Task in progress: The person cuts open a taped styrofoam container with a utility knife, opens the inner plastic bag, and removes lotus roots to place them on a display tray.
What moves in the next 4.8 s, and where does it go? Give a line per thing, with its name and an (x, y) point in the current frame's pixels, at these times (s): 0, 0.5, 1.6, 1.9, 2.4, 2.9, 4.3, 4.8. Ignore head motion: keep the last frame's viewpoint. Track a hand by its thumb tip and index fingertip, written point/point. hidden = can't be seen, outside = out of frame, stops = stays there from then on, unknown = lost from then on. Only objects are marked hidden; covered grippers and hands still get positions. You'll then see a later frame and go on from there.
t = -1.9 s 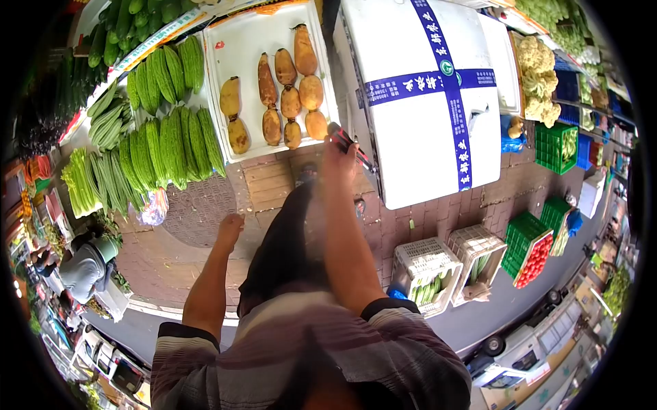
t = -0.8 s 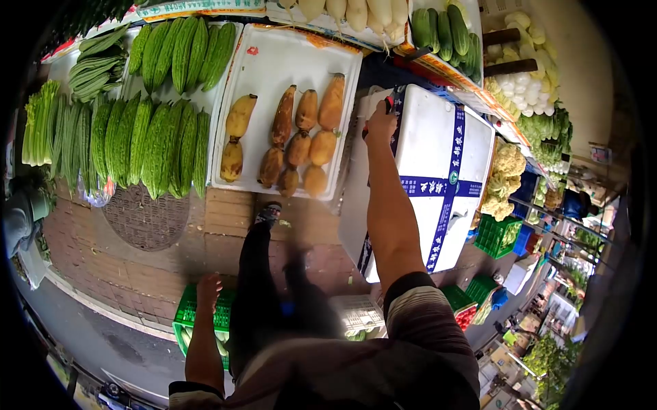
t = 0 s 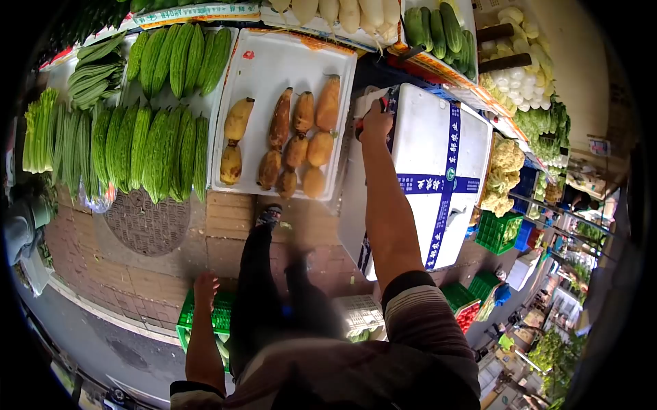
red and black utility knife: (376, 111) (380, 143) (400, 309) (423, 274) (468, 283) (470, 242) (418, 104) (461, 241)
white styrofoam lid with blue tape: (441, 176) (441, 176) (440, 202) (442, 207) (480, 211) (554, 110) (564, 97) (535, 122)
left hand: (212, 273)/(213, 274) (205, 277)/(207, 277) (384, 234)/(373, 234) (393, 236)/(381, 238) (466, 233)/(448, 212) (557, 105)/(538, 72) (553, 84)/(535, 66) (532, 82)/(503, 62)
right hand: (373, 102)/(369, 113) (370, 141)/(371, 152) (397, 307)/(391, 311) (423, 274)/(417, 270) (474, 283)/(465, 273) (467, 250)/(464, 247) (425, 108)/(416, 109) (457, 258)/(451, 250)

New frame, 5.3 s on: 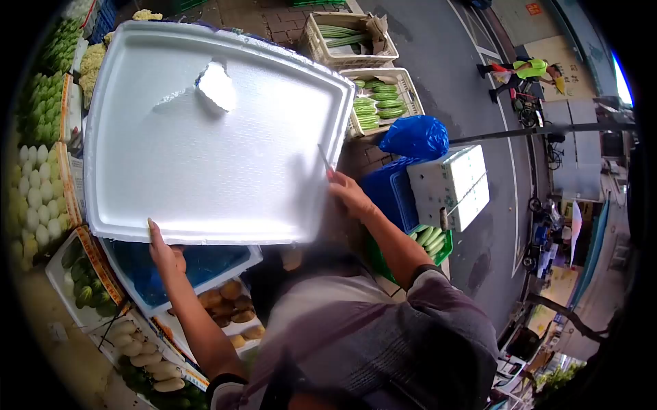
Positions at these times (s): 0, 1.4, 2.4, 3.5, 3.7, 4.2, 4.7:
red and black utility knife: (328, 170) (396, 194) (191, 58) (190, 53) (180, 34) (52, 103) (134, 263)
white styrofoam lid with blue tape: (216, 138) (380, 221) stops
blue plastic bag of lotus roots: (186, 91) (186, 91) (186, 91) (189, 85) (191, 77) (109, 147) (137, 278)
left hand: (149, 222)/(158, 220) (233, 227)/(232, 230) (155, 145)/(147, 150) (166, 144)/(160, 151) (162, 145)/(158, 152) (107, 208)/(106, 170) (156, 292)/(148, 279)
right hand: (328, 184)/(325, 177) (392, 200)/(395, 200) (184, 64)/(185, 63) (188, 62)/(190, 61) (179, 42)/(180, 44) (73, 117)/(70, 114) (151, 267)/(150, 262)

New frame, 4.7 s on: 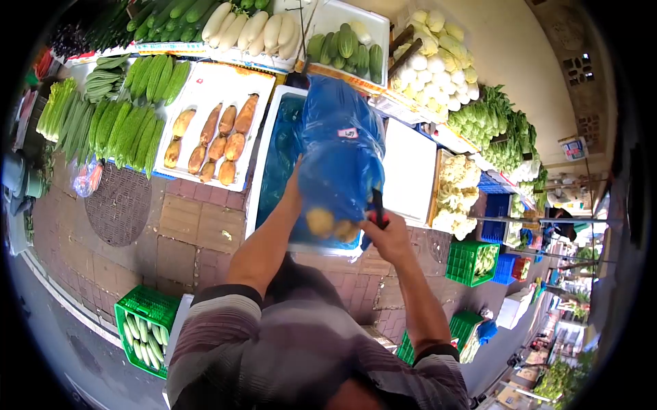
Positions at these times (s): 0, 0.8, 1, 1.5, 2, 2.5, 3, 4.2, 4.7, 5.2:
red and black utility knife: (377, 215) (342, 246) (381, 250) (349, 237) (346, 245) (346, 245) (346, 245) (346, 245) (349, 237) (366, 244)
blue plastic bag of lotus roots: (341, 159) (352, 174) (346, 173) (344, 180) (348, 182) (349, 181) (352, 180) (359, 185) stops
left hand: (312, 156)/(321, 151) (296, 203)/(307, 200) (290, 203)/(299, 201) (309, 244)/(307, 247) (328, 239)/(326, 245) (323, 239)/(320, 247) (324, 235)/(323, 244) (343, 249)/(338, 246) (342, 253)/(340, 249) (336, 253)/(334, 249)
right hand: (361, 224)/(363, 223) (342, 249)/(346, 243) (374, 246)/(372, 247) (346, 237)/(354, 235) (331, 257)/(327, 257) (330, 257)/(328, 260) (325, 258)/(327, 259) (353, 244)/(356, 243) (346, 240)/(357, 236) (359, 247)/(365, 246)

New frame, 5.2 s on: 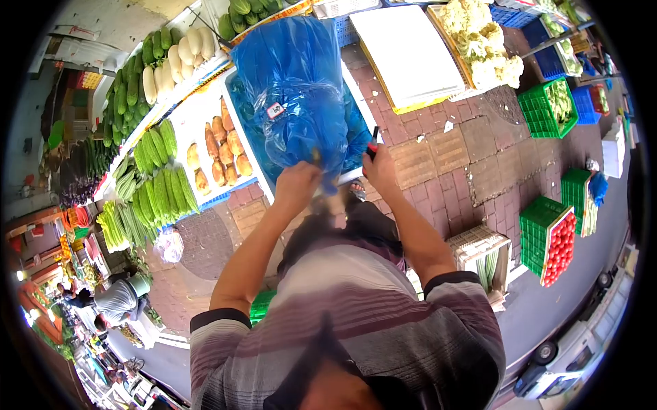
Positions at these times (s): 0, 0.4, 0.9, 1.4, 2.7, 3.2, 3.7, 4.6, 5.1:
red and black utility knife: (372, 148) (345, 198) (339, 194) (338, 186) (321, 177) (321, 176) (326, 180) stops
short strip of clear tape: hidden hidden hidden hidden hidden hidden hidden (259, 198) (194, 233)
left hand: (320, 178)/(317, 176) (315, 177)/(312, 174) (313, 175)/(312, 173) (313, 176)/(311, 176) (303, 193)/(303, 189) (307, 186)/(305, 190) (311, 193)/(313, 194) (259, 211)/(259, 216) (196, 237)/(202, 240)
right hand: (365, 155)/(374, 150) (349, 210)/(354, 201) (343, 203)/(345, 195) (340, 192)/(344, 186) (315, 186)/(320, 175) (314, 183)/(322, 182) (317, 182)/(323, 179) stops

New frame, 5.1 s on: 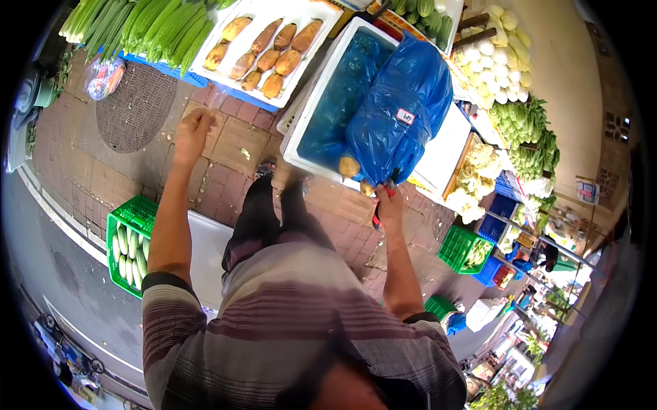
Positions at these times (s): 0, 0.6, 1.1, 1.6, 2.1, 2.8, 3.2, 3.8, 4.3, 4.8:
red and black utility knife: (387, 193) (397, 213) (395, 192) (394, 198) (401, 201) (401, 205) (407, 210) (416, 209) (368, 206) (320, 203)
blue plastic bag of lotus roots: (398, 115) (399, 121) (399, 121) (399, 121) (399, 121) (405, 120) (408, 122) (422, 107) (448, 96) (460, 113)
short strip of clear tape: (212, 106) (194, 198) (195, 192) (198, 191) hidden hidden hidden hidden hidden hidden
long strip of clear tape: hidden hidden hidden hidden hidden hidden hidden (412, 175) (374, 156) (340, 163)
left hand: (212, 113)/(211, 121) (194, 179)/(193, 191) (193, 191)/(192, 191) (192, 196)/(192, 195) (338, 194)/(331, 189) (386, 185)/(381, 190) (387, 183)/(381, 191) (447, 130)/(441, 132) (514, 107)/(508, 109) (515, 137)/(511, 138)
right hand: (379, 186)/(379, 185) (394, 205)/(391, 204) (389, 188)/(388, 195) (388, 194)/(387, 195) (396, 200)/(392, 200) (402, 202)/(397, 203) (407, 209)/(402, 208) (413, 209)/(409, 211) (365, 208)/(362, 209) (319, 204)/(318, 210)

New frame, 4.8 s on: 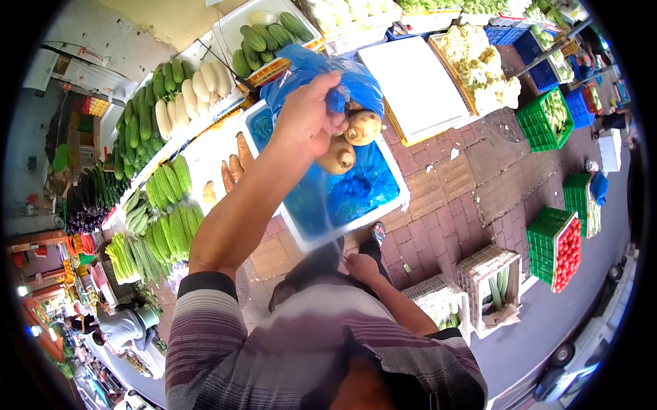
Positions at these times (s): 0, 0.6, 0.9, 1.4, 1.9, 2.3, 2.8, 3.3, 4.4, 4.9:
red and black utility knife: (346, 260) (422, 161) (360, 109) (362, 84) (358, 72) (354, 73) (361, 81) (377, 130) hidden (399, 137)
blue plastic bag of lotus roots: (326, 102) (319, 111) (308, 113) (304, 114) (315, 109) (312, 111) (308, 114) (302, 124) (322, 151) (349, 159)
long strip of clear tape: (333, 220) hidden hidden hidden (334, 164) (338, 160) (257, 164) (211, 116) (423, 3) (471, 102)
left hand: (335, 75)/(336, 83) (346, 100)/(350, 115) (338, 112)/(346, 120) (281, 130)/(295, 153) (343, 172)/(335, 171) (340, 163)/(340, 165) (245, 189)/(247, 195) (180, 125)/(185, 127) outside (473, 2)/(486, 18)
right hand: (345, 263)/(351, 265) (401, 165)/(398, 135) (361, 123)/(335, 96) (351, 100)/(343, 92) (339, 79)/(343, 79) (337, 80)/(341, 81) (345, 87)/(347, 87) (365, 138)/(360, 131) (346, 220)/(339, 210) (393, 129)/(387, 131)

